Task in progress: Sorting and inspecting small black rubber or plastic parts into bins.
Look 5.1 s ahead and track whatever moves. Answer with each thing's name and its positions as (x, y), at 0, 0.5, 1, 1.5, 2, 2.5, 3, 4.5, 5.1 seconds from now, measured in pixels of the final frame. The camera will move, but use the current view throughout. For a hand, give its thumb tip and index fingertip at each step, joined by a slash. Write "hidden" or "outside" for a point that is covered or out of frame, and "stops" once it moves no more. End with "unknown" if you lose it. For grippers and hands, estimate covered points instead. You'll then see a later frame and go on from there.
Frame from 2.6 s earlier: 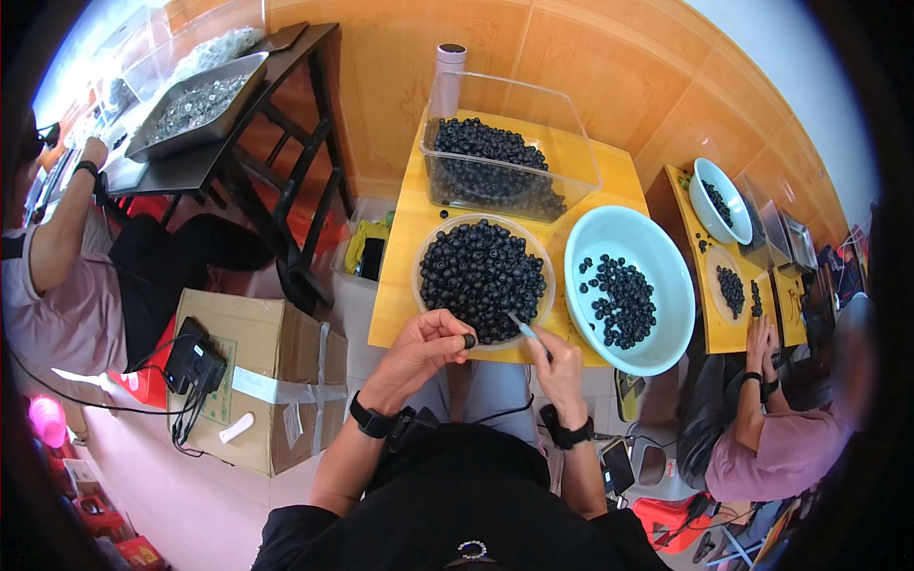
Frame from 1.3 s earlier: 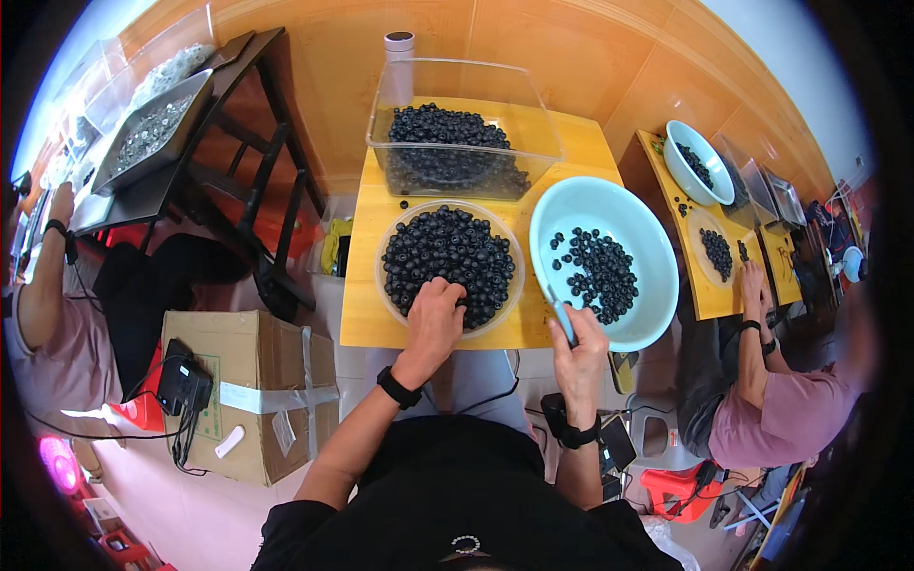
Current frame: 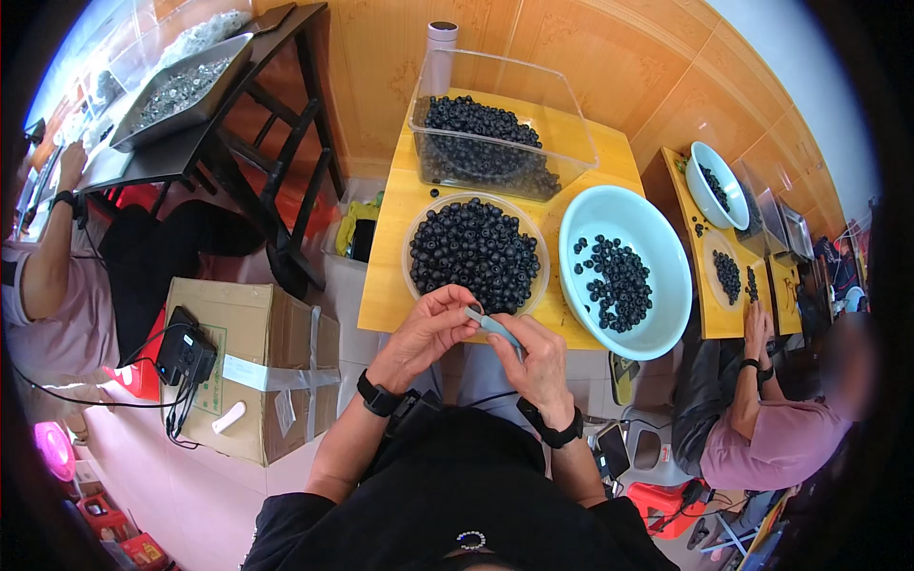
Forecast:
small knife with light blue handle: (493, 325) (492, 324) (499, 328) (625, 300) (577, 318) (537, 325) (505, 331) (497, 336) (642, 293)
small black rubber cap: (476, 308) (471, 309) (478, 328) hidden hidden hidden hidden hidden hidden
small black rubber cap: hidden hidden hidden hidden hidden (483, 300) (489, 313) (483, 338) hidden
left hand: (463, 310)/(467, 299) (458, 310)/(461, 302) (467, 327)/(467, 314) (469, 298)/(466, 290) (482, 286)/(484, 273) (472, 302)/(472, 288) (477, 314)/(482, 301) (473, 336)/(471, 322) (455, 301)/(457, 296)
right hand: (494, 337)/(497, 319) (491, 333)/(493, 318) (489, 337)/(492, 315) (607, 307)/(618, 286) (573, 324)/(582, 306) (532, 334)/(537, 316) (505, 343)/(509, 323) (481, 350)/(484, 328) (622, 295)/(637, 279)

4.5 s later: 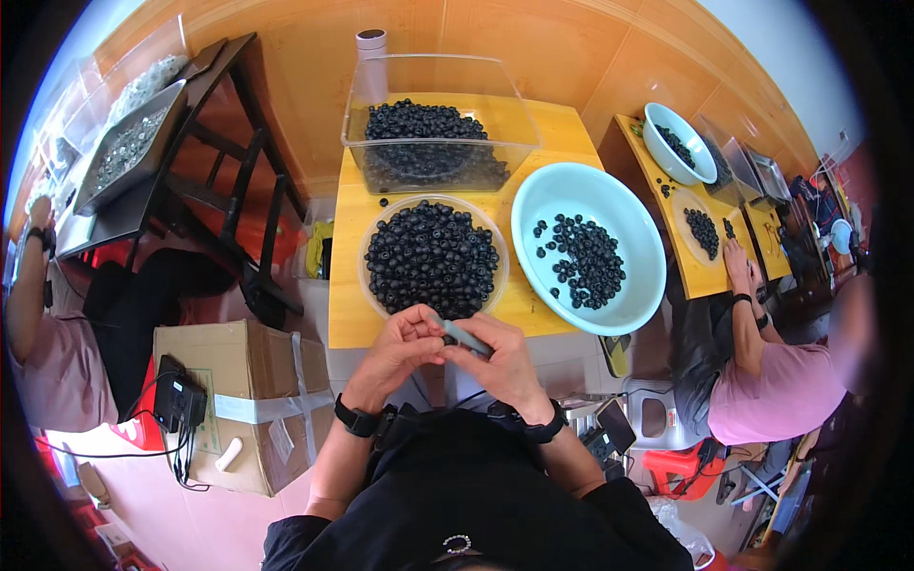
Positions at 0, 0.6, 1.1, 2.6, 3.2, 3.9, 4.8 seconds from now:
small knife with light blue handle: (461, 335) (608, 267) (532, 310) (471, 327) (504, 302) (508, 322) (520, 318)
left hand: (438, 339)/(434, 325) (419, 306)/(420, 300) (432, 278)/(441, 265) (435, 315)/(441, 304) (434, 318)/(435, 304) (447, 330)/(448, 316) (445, 280)/(440, 272)
right hand: (447, 353)/(446, 330) (586, 272)/(600, 253) (525, 315)/(529, 302) (471, 335)/(472, 324) (504, 311)/(506, 306) (503, 332)/(502, 314) (521, 323)/(523, 311)

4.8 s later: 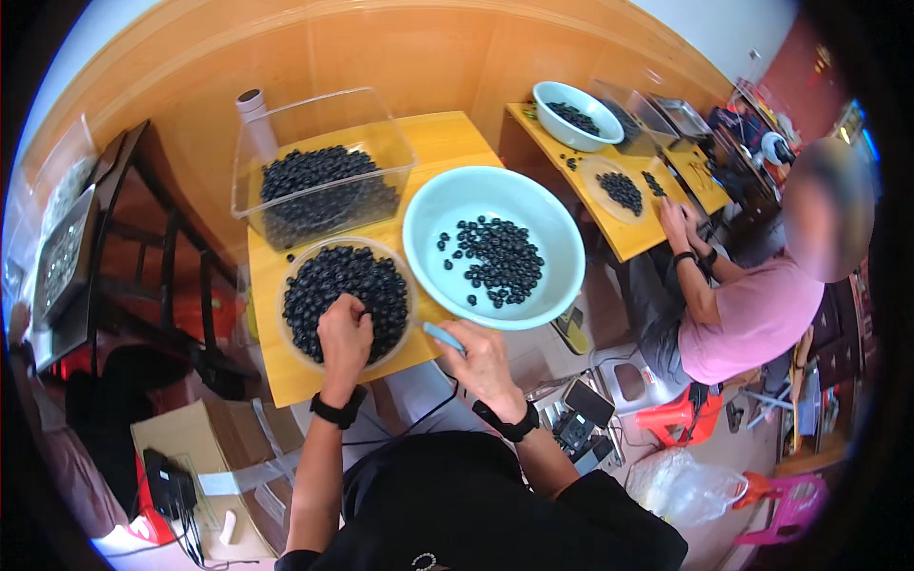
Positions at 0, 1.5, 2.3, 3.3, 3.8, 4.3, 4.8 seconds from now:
small knife with light blue handle: (440, 334) (403, 358) (397, 363) (456, 323) (435, 331) (431, 340) (409, 360)
small black rubber cap: hidden (381, 351) (386, 369) hidden hidden hidden hidden
small black rubber cap: hidden hidden hidden hidden (367, 310) (382, 350) (387, 350)
left hand: (365, 315)/(358, 310) (367, 354)/(371, 344) (375, 369)/(376, 352) (376, 294)/(377, 277) (366, 317)/(365, 306) (371, 351)/(377, 338) (375, 352)/(383, 336)
right hand: (443, 339)/(442, 327) (404, 367)/(404, 354) (388, 380)/(385, 361) (452, 329)/(452, 316) (435, 339)/(435, 326) (426, 349)/(425, 335) (413, 368)/(408, 353)

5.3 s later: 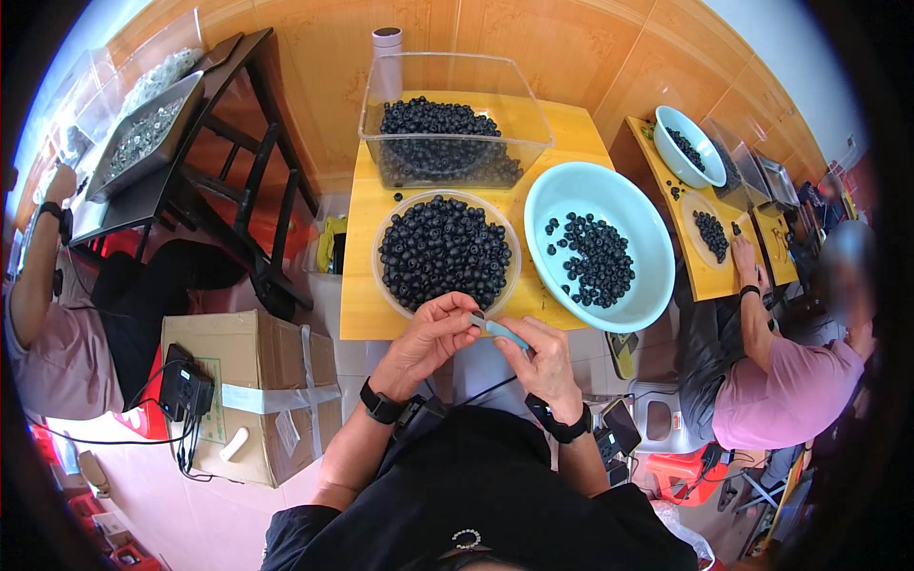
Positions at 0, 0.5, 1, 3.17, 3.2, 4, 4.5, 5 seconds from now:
small knife with light blue handle: (498, 330) (510, 307) (482, 324) (519, 321) (516, 321) (485, 331) (509, 309) (484, 336)
small black rubber cap: (477, 315) (470, 331) (467, 334) hidden hidden hidden hidden hidden
small black rubber cap: hidden hidden hidden (468, 300) (467, 301) (465, 317) (463, 331) (463, 322)
left hand: (464, 314)/(469, 305) (459, 330)/(463, 320) (460, 337)/(456, 323) (460, 301)/(463, 291) (458, 301)/(461, 292) (452, 318)/(457, 307) (452, 336)/(455, 327) (448, 323)/(452, 311)
right hand: (498, 339)/(498, 324) (514, 312)/(514, 301) (466, 341)/(464, 329) (516, 327)/(515, 312) (513, 329)/(512, 313) (486, 341)/(485, 325) (511, 317)/(512, 309) (489, 348)/(488, 330)

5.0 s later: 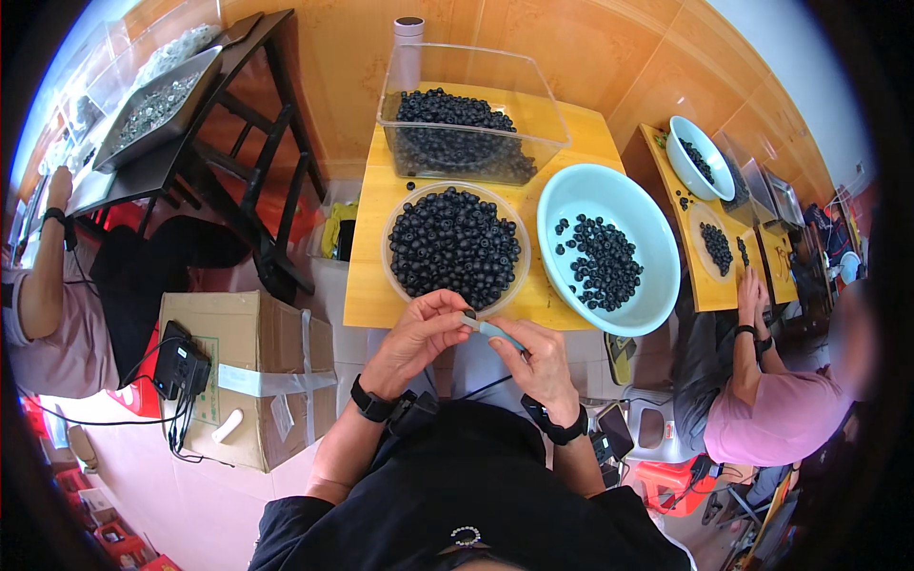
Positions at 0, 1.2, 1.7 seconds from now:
small knife with light blue handle: (490, 330) (525, 325) (563, 303)
left hand: (455, 315)/(459, 303) (467, 327)/(467, 314) (435, 300)/(433, 285)
right hand: (494, 342)/(494, 324) (517, 333)/(520, 315) (559, 308)/(562, 294)

